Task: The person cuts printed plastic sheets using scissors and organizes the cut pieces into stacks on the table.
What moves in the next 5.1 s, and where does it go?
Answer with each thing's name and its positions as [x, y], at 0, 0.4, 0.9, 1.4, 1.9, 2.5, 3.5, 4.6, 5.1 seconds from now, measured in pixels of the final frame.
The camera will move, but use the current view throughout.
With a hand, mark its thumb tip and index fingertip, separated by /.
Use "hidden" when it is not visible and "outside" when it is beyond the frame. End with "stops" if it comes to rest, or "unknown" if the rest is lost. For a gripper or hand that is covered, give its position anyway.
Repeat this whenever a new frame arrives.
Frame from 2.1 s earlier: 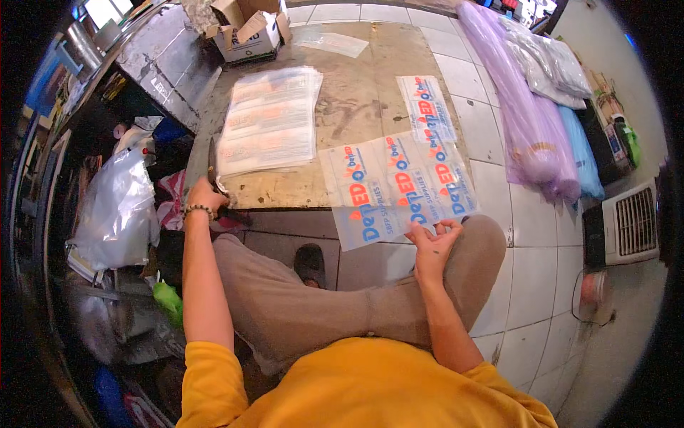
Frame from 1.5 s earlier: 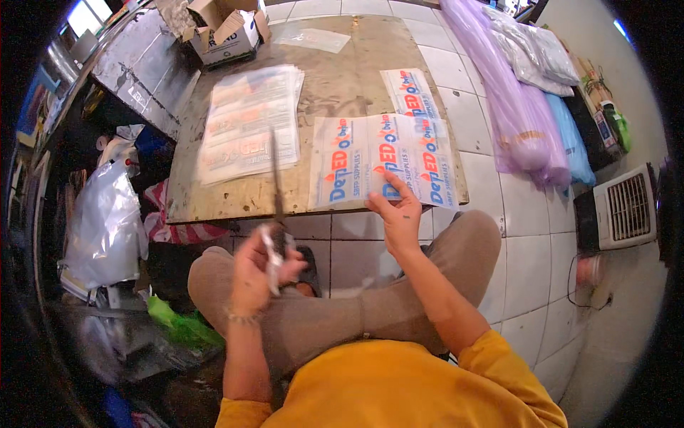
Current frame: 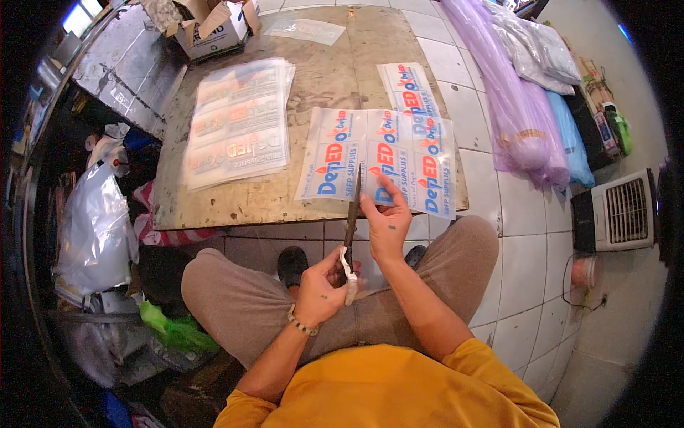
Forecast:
black scissors with cloth-wrapped handle: [349, 235] [349, 236] [345, 233] [345, 232] [345, 216] [347, 202] [334, 239] [372, 240] [370, 242]
printed DepED plastic sheet: [376, 158] [378, 160] [366, 171] [368, 172] [368, 174] [372, 178] [408, 176] [393, 164] [393, 165]
left hand: [361, 283]/[348, 250] [359, 285]/[348, 255] [360, 275]/[347, 242] [359, 276]/[347, 247] [362, 256]/[353, 235] [364, 237]/[357, 220] [340, 288]/[329, 251] [378, 289]/[367, 248] [377, 290]/[365, 252]
right hand: [364, 196]/[379, 176] [362, 198]/[376, 176] [362, 212]/[380, 187] [368, 211]/[387, 188] [371, 219]/[389, 194] [376, 229]/[393, 202] [399, 224]/[414, 205] [387, 203]/[398, 184] [386, 203]/[399, 183]

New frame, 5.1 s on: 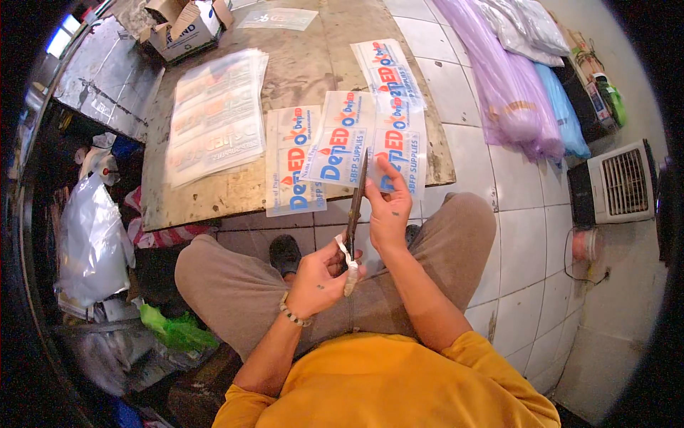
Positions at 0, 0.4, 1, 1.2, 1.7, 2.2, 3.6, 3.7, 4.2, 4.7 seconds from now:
black scissors with cloth-wrapped handle: [353, 223] [352, 225] [349, 211] [347, 198] [344, 177] [342, 157] [159, 184] [156, 186] [159, 190] [160, 199]
printed DepED plastic sheet: [370, 141] [368, 144] [358, 151] [351, 157] [353, 151] [376, 143] [318, 134] [316, 133] [288, 136] [293, 131]
left hand: [363, 272]/[349, 233] [362, 274]/[345, 234] [362, 257]/[348, 227] [362, 242]/[352, 219] [360, 217]/[351, 198] [360, 191]/[353, 180] [167, 205]/[157, 200] [165, 207]/[156, 203] [169, 214]/[161, 204] [269, 163]/[244, 151]
right hand: [366, 181]/[378, 160] [369, 182]/[381, 161] [373, 190]/[387, 168] [368, 197]/[381, 175] [367, 203]/[377, 179] [369, 204]/[380, 179] [287, 166]/[312, 146] [283, 167]/[309, 146] [278, 169]/[297, 155] [285, 162]/[304, 155]

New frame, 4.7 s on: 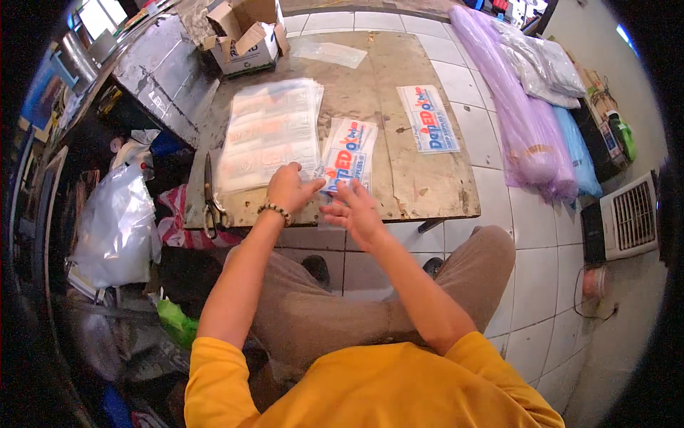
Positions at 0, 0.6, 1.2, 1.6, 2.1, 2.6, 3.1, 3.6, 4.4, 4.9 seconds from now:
printed DepED plastic sheet: [347, 158] [353, 178] [351, 181] [350, 199] [384, 169] [373, 181] [412, 131] [433, 116] [430, 108] [425, 111]
cut DepED plastic strip: [333, 177] [360, 172] [385, 172] [386, 185] [430, 157] [420, 176] [466, 115] [468, 101] hidden hidden
cut DepED plastic strip: [336, 156] [334, 164] [343, 178] [344, 196] [381, 170] [370, 182] [408, 132] [428, 118] hidden hidden
left hand: [322, 184]/[297, 170] [321, 188]/[304, 179] [330, 210]/[318, 197] [328, 219]/[309, 206] [336, 185]/[348, 160] [331, 191]/[333, 172] [384, 156]/[383, 152] [421, 134]/[407, 130] [300, 194]/[293, 162] [293, 181]/[284, 163]
right hand: [341, 184]/[351, 182] [368, 229]/[374, 218] [360, 202]/[377, 185] [359, 214]/[369, 192] [417, 168]/[426, 147] [397, 177]/[399, 169] [443, 120]/[443, 113] [445, 133]/[448, 121] [414, 135]/[427, 119] [413, 132]/[430, 119]

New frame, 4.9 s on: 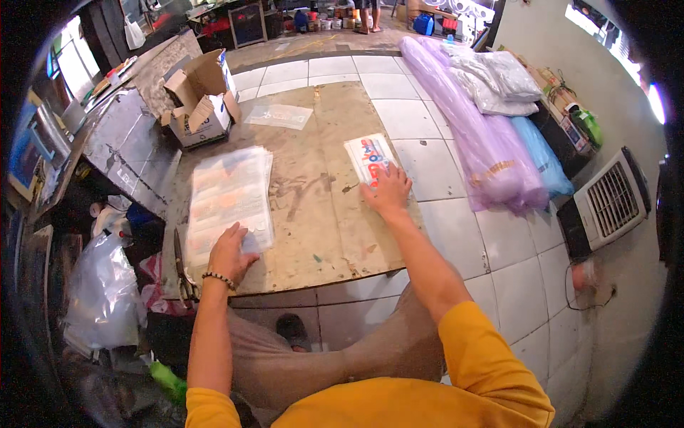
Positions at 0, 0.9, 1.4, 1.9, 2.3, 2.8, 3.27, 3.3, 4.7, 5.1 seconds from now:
black scissors with cloth-wrapped handle: [181, 272] [181, 272] [181, 272] [181, 272] [181, 272] [181, 272] [183, 269] [182, 267] [326, 308] [328, 303]
printed DepED plastic sheet: hidden [224, 203] [224, 207] [235, 177] [341, 225] [340, 254] [339, 254] [339, 255] [344, 238] [346, 238]
left hand: [254, 251]/[244, 235] [235, 261]/[226, 240] [229, 245]/[232, 240] [204, 227]/[158, 223] [275, 242]/[271, 222] [296, 249]/[284, 230] [200, 283]/[190, 282] [201, 283]/[191, 280] [346, 354]/[329, 321] [346, 345]/[326, 312]
right hand: [364, 187]/[380, 170] [255, 249]/[254, 226] [254, 232]/[257, 229] [287, 163]/[287, 158] [426, 227]/[428, 221] [403, 287]/[428, 271] [349, 294]/[351, 281] [349, 292]/[351, 280] [339, 268]/[343, 249] [337, 271]/[341, 253]

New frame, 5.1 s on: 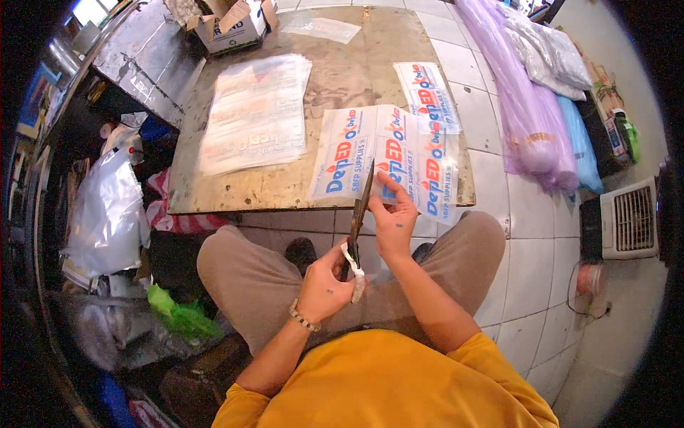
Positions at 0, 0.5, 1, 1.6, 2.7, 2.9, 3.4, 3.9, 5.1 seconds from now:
black scissors with cloth-wrapped handle: [355, 230] [352, 231] [352, 231] [348, 220] [348, 205] [347, 198] [349, 180] [354, 169] [329, 241]
printed DepED plastic sheet: [387, 158] [382, 160] [382, 160] [375, 167] [374, 167] [374, 167] [376, 166] [387, 166] [406, 162]
left hand: [367, 283]/[349, 241] [362, 282]/[347, 243] [361, 279]/[348, 246] [362, 267]/[346, 234] [367, 248]/[351, 219] [369, 241]/[352, 214] [369, 224]/[357, 204] [371, 200]/[363, 182] [344, 286]/[335, 249]
right hand: [371, 195]/[378, 174] [366, 197]/[373, 180] [366, 198]/[374, 180] [368, 210]/[387, 184] [375, 217]/[398, 189] [376, 218]/[397, 191] [375, 223]/[395, 193] [379, 224]/[397, 194] [398, 192]/[403, 176]

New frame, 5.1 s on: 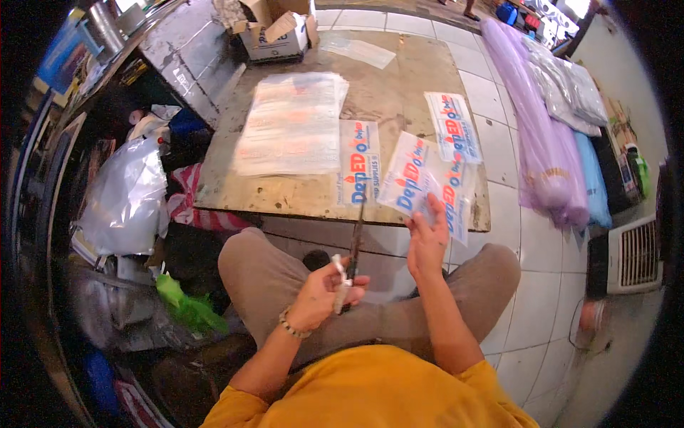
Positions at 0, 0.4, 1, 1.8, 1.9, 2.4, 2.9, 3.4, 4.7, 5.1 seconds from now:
black scissors with cloth-wrapped handle: [355, 248] [364, 251] [383, 244] [383, 243] [381, 238] [384, 231] [381, 231] [383, 235] [399, 192] [411, 192]
printed DepED plastic sheet: [427, 184] [405, 170] [403, 175] [402, 177] [397, 180] [397, 188] [399, 185] [402, 185] [437, 188] [448, 200]
left hand: [361, 294]/[354, 260] [367, 299]/[357, 263] [388, 290]/[376, 251] [386, 287]/[374, 250] [387, 281]/[374, 246] [391, 271]/[379, 240] [386, 272]/[379, 241] [387, 276]/[382, 249] [406, 230]/[393, 203] [421, 220]/[413, 200]
right hand: [418, 212]/[424, 197] [404, 201]/[417, 184] [400, 211]/[412, 192] [399, 215]/[412, 194] [396, 220]/[408, 199] [395, 229]/[406, 205] [431, 224]/[444, 208] [429, 186]/[431, 161] [434, 197]/[436, 166] [444, 199]/[445, 171]

